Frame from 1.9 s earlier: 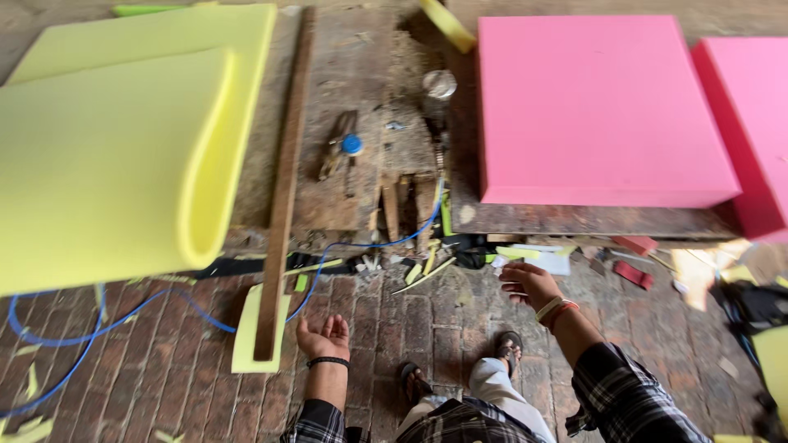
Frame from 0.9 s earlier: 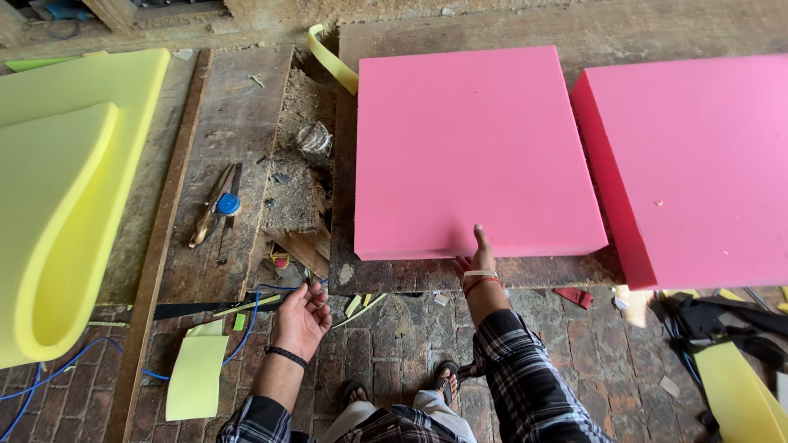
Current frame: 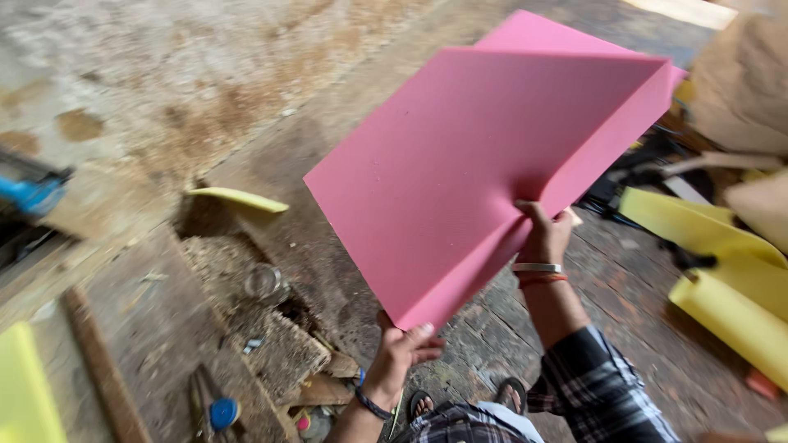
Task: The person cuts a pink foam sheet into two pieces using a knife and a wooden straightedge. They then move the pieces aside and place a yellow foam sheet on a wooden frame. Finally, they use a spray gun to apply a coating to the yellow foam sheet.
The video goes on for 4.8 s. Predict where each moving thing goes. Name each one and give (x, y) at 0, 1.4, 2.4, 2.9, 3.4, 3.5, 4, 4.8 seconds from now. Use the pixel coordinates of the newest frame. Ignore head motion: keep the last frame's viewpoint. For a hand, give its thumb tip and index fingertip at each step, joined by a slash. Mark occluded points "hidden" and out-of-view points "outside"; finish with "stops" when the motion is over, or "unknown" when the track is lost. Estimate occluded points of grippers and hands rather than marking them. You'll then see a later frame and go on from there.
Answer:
pink foam slab: (480, 172) outside outside outside outside outside (656, 377) outside
left hand: (425, 325)/(428, 312) (602, 383)/(591, 383) (677, 335)/(670, 339) (676, 419)/(665, 424) (652, 430)/(647, 431) (655, 426)/(651, 426) (602, 427)/(590, 396) outside
right hand: (523, 206)/(533, 197) outside outside outside outside outside outside/(741, 425) outside

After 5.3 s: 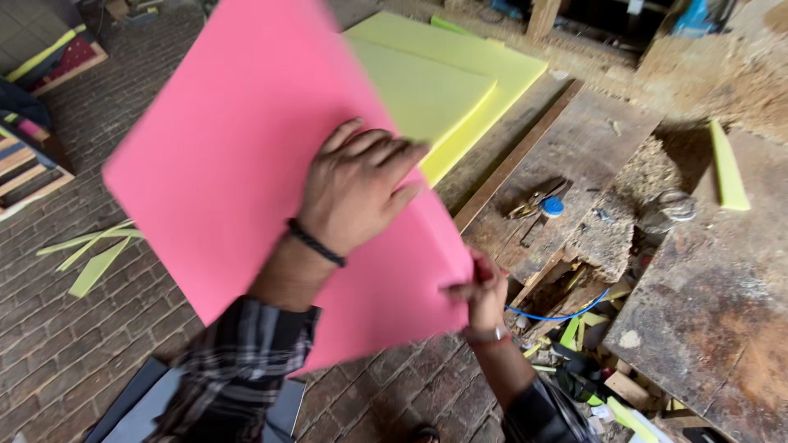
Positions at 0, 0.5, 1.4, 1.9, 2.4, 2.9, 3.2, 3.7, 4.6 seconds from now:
pink foam slab: (271, 185) (381, 161) stops
left hand: (409, 188)/(414, 150) (492, 338)/(496, 324) outside outside outside outside outside outside outside
right hand: (444, 291)/(458, 247) (581, 317)/(579, 313) outside outside outside outside outside outside outside

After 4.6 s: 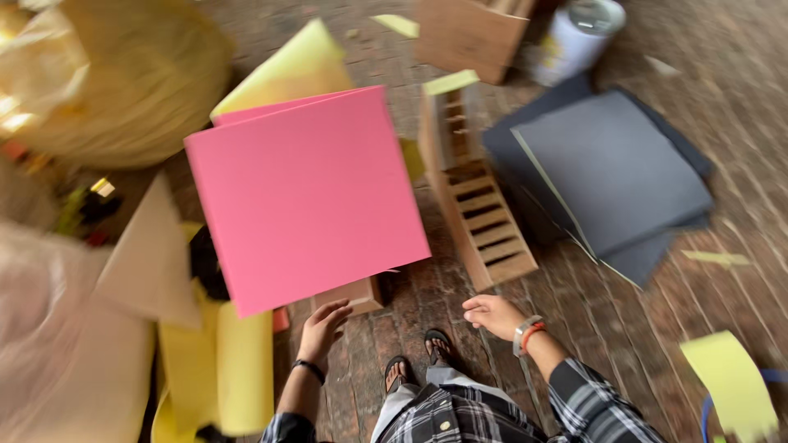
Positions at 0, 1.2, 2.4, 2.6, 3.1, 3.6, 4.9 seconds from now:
left hand: (343, 310)/(345, 303) (649, 248)/(646, 248) outside outside outside outside outside
right hand: (466, 315)/(463, 307) outside outside outside outside outside outside

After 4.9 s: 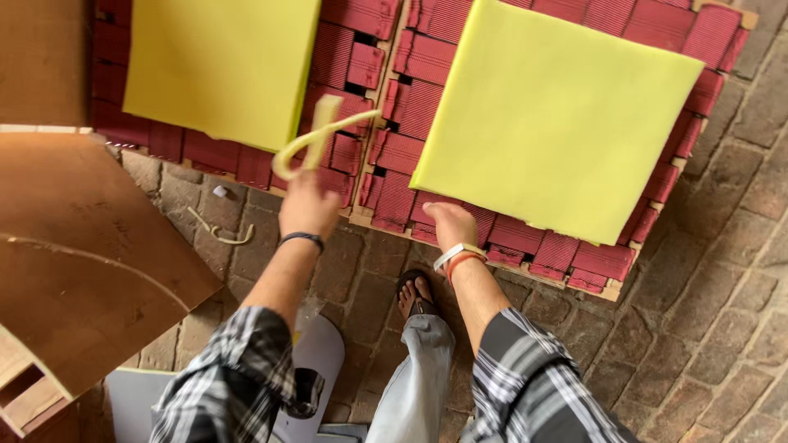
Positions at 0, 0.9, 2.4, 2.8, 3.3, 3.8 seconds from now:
red-webbed wooden seat frame with yellow foam pad: (554, 123) (554, 123) outside outside outside outside
thin curled yellow foam strip: (310, 141) (190, 175) (190, 175) (190, 175) hidden hidden
left hand: (331, 193)/(311, 165) (369, 240)/(368, 233) outside outside outside outside
right hand: (424, 195)/(435, 211) (477, 215)/(481, 219) outside outside outside outside

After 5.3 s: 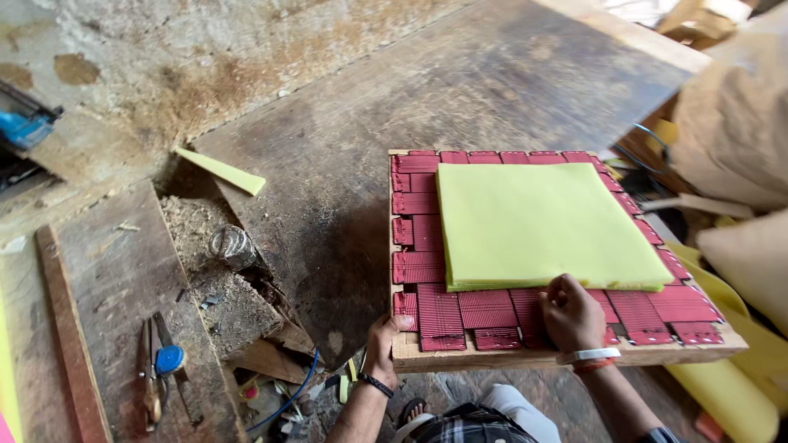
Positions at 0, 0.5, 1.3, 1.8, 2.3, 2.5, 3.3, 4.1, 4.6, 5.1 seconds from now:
red-webbed wooden seat frame with yellow foam pad: (542, 236) (443, 141) (415, 153) (422, 169) stops
blue tape measure: (169, 358) (169, 358) (169, 358) (169, 358) (214, 328) (233, 315) (428, 283) (424, 312) (430, 335) (387, 286)
left hand: (406, 319)/(407, 314) (396, 272)/(392, 272) (366, 298)/(360, 299) (215, 348)/(209, 344) (200, 353)/(193, 343) (263, 335)/(250, 305) (292, 163)/(266, 142) (355, 278)/(353, 270) (357, 300)/(358, 292) (357, 291)/(361, 286)
right hand: (540, 295)/(553, 298) (459, 198)/(459, 194) (446, 223)/(439, 223) (367, 290)/(366, 276) (360, 306)/(360, 290) (351, 305)/(351, 288) (434, 295)/(428, 306) (421, 305)/(416, 316) (427, 328)/(422, 338) (386, 276)/(384, 292)

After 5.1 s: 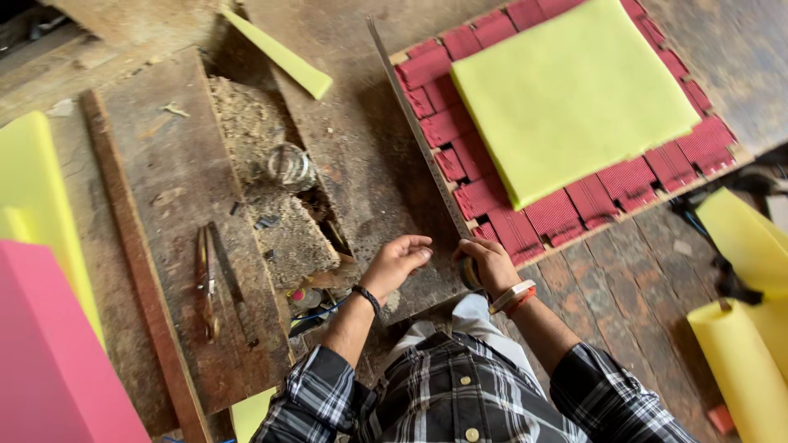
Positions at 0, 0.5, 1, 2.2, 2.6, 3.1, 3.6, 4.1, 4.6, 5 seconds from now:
red-webbed wooden seat frame with yellow foam pad: (569, 108) (569, 108) (569, 108) (571, 110) (559, 79) (555, 67) (541, 65) (564, 105) (561, 120) (511, 119)
blue tape measure: (470, 271) (345, 287) (244, 341) hidden (233, 335) stops
left hand: (426, 251)/(430, 242) (310, 256)/(330, 258) (241, 306)/(234, 315) (483, 282)/(478, 235) (392, 223)/(410, 181) (500, 219)/(474, 175) (482, 207)/(468, 173) (480, 236)/(475, 194) (442, 197)/(415, 160) (408, 220)/(376, 210)
right hand: (463, 239)/(455, 255) (361, 265)/(358, 273) (429, 235)/(436, 209) (628, 134)/(657, 93) (575, 186)/(624, 143) (622, 114)/(634, 82) (605, 76)/(616, 71) (630, 140)/(624, 138) (598, 188)/(596, 191) (524, 216)/(521, 218)

